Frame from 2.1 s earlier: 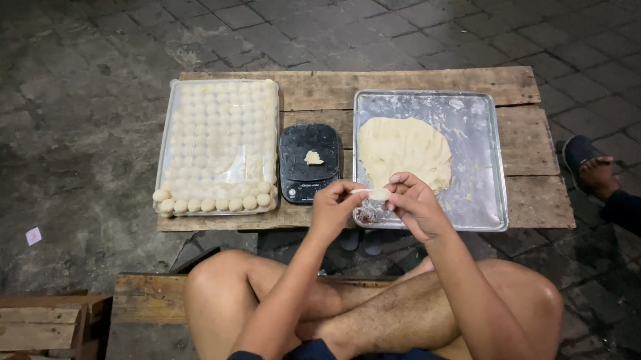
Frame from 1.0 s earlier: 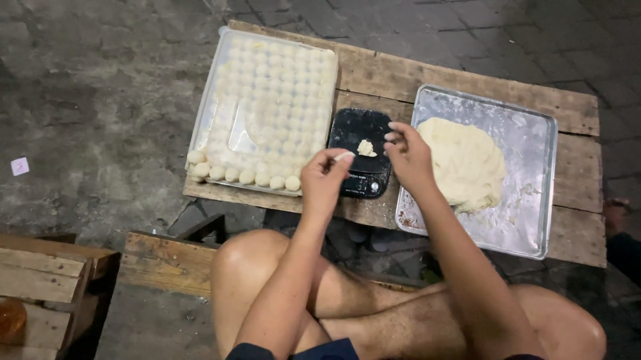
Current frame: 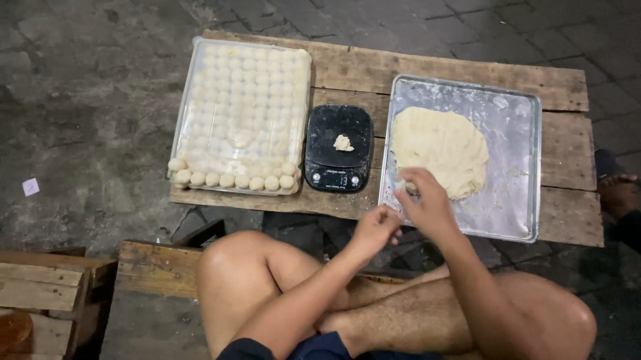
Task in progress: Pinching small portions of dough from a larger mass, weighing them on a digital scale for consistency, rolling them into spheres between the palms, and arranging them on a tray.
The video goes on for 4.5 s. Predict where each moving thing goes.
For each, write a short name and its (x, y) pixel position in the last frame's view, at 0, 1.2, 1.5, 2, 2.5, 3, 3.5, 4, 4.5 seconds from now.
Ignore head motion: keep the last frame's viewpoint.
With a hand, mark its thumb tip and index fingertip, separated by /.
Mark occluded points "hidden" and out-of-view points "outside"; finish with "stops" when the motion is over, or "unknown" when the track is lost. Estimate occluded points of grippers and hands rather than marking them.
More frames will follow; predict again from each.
small dough portion: (343, 144) (343, 144) (350, 146) (349, 147) (349, 147) (349, 150) (403, 190) (418, 339) hidden
thin dough scrap: (404, 186) (413, 176) hidden hidden hidden hidden hidden hidden hidden
left hand: (399, 217)/(399, 221) (347, 141)/(342, 143) (348, 142)/(342, 145) (332, 136)/(324, 112) (333, 138)/(328, 124) (351, 155)/(341, 139) (402, 196)/(395, 177) (385, 303)/(430, 283) (372, 357)/(420, 312)
right hand: (396, 192)/(400, 179) (417, 182)/(432, 172) (431, 169)/(438, 159) (448, 163)/(450, 153) (436, 173)/(442, 166) (439, 164)/(445, 158) (425, 184)/(431, 161) (433, 330)/(449, 277) unknown

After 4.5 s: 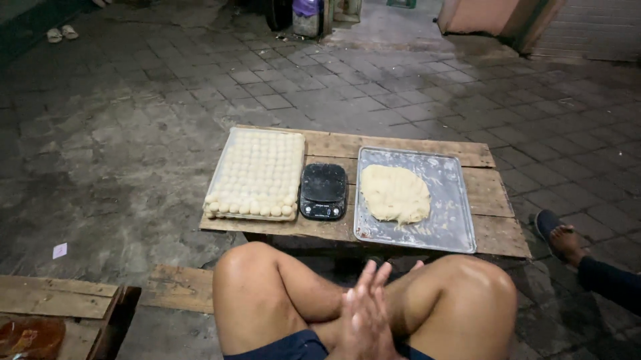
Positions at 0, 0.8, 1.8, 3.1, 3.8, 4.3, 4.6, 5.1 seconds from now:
small dough portion: hidden hidden (352, 235) hidden (365, 228) (364, 230) stops
left hand: (334, 293)/(367, 264) (368, 220)/(376, 202) (359, 235)/(357, 207) (344, 217)/(369, 212) (354, 229)/(371, 226) (348, 219)/(369, 208) (354, 221)/(366, 206) (358, 227)/(375, 222)

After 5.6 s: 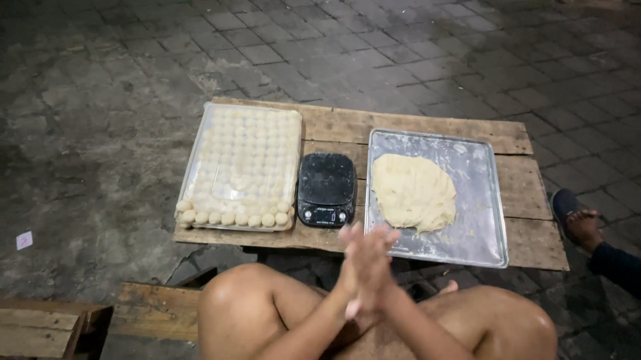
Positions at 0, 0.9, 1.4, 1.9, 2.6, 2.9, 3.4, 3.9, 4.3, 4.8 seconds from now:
small dough portion: hidden hidden (346, 251) (316, 232) (272, 206) (270, 204) stops
small dough portion: hidden hidden hidden hidden hidden hidden hidden hidden (454, 200) (383, 214)
left hand: (354, 279)/(359, 243) (342, 237)/(370, 212) (322, 230)/(347, 235) (259, 190)/(256, 193) (269, 209)/(269, 204) (277, 208)/(272, 196) (388, 253)/(378, 245) (388, 251)/(377, 243) (386, 248)/(375, 242) (389, 216)/(386, 208)
right hand: (353, 263)/(367, 217) (336, 277)/(331, 245) (386, 258)/(395, 204) (372, 241)/(385, 203) (367, 232)/(381, 201) (389, 235)/(394, 204) (424, 229)/(427, 207) (434, 223)/(432, 219) (451, 206)/(451, 202) (401, 214)/(399, 194)

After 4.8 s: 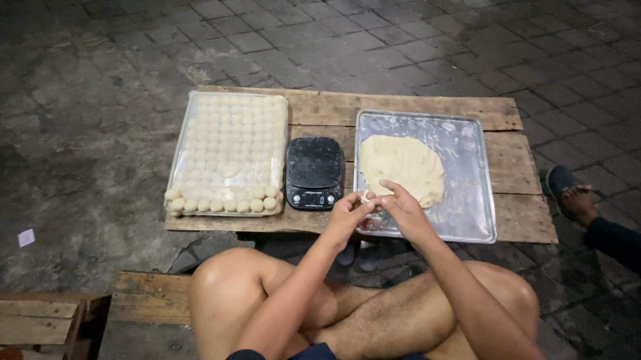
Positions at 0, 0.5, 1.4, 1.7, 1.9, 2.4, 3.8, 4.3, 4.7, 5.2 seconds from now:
small dough portion: (369, 200) (334, 164) (319, 166) stops
left hand: (373, 201)/(372, 195) (342, 173)/(333, 157) (343, 194)/(335, 188) (365, 256)/(366, 249) (373, 246)/(371, 227) (370, 209)/(371, 193) (308, 161)/(304, 157) (304, 169)/(305, 166) (364, 200)/(365, 199) (397, 209)/(397, 208)
right hand: (387, 200)/(384, 180) (406, 188)/(428, 164) (401, 207)/(411, 196) (413, 204)/(413, 205) (409, 208)/(411, 207) (392, 193)/(381, 192) unknown

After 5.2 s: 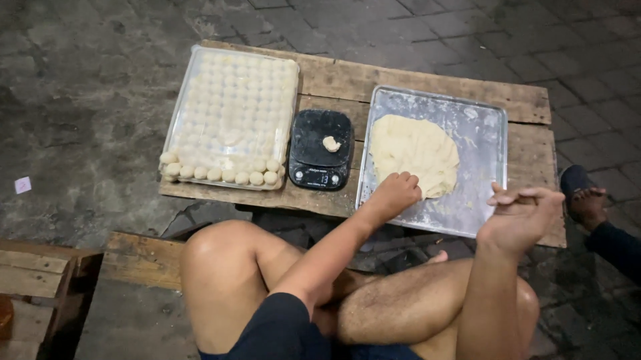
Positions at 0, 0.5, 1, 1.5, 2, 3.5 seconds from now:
small dough portion: (332, 144) (332, 144) (338, 143) (339, 145) (341, 143) (349, 139)
left hand: (411, 193)/(412, 192) (377, 143)/(372, 121) (333, 142)/(329, 145) (339, 147)/(330, 149) (314, 120)/(313, 116) (350, 142)/(345, 138)
right hand: (561, 198)/(530, 197) (487, 169)/(481, 175) (458, 170)/(453, 174) (458, 171)/(451, 176) (464, 170)/(453, 176) (455, 170)/(449, 171)

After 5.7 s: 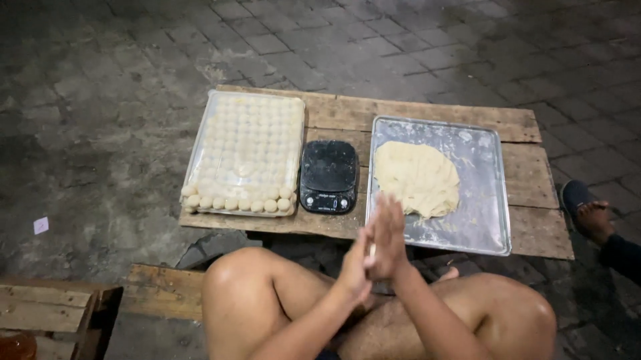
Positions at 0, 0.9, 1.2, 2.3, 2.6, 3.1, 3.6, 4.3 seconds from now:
small dough portion: (372, 250) (368, 252) (366, 253) hidden hidden (361, 252) (320, 229) (260, 194)
left hand: (378, 264)/(372, 232) (349, 214)/(363, 197) (372, 239)/(379, 213) (353, 223)/(379, 207) (360, 266)/(374, 229) (346, 230)/(358, 239) (272, 178)/(270, 179) (259, 194)/(257, 197)
right hand: (362, 266)/(367, 224) (377, 242)/(395, 195) (363, 273)/(369, 224) (348, 283)/(364, 225) (355, 275)/(375, 222) (352, 277)/(367, 214) (368, 233)/(383, 196) (371, 230)/(388, 198)

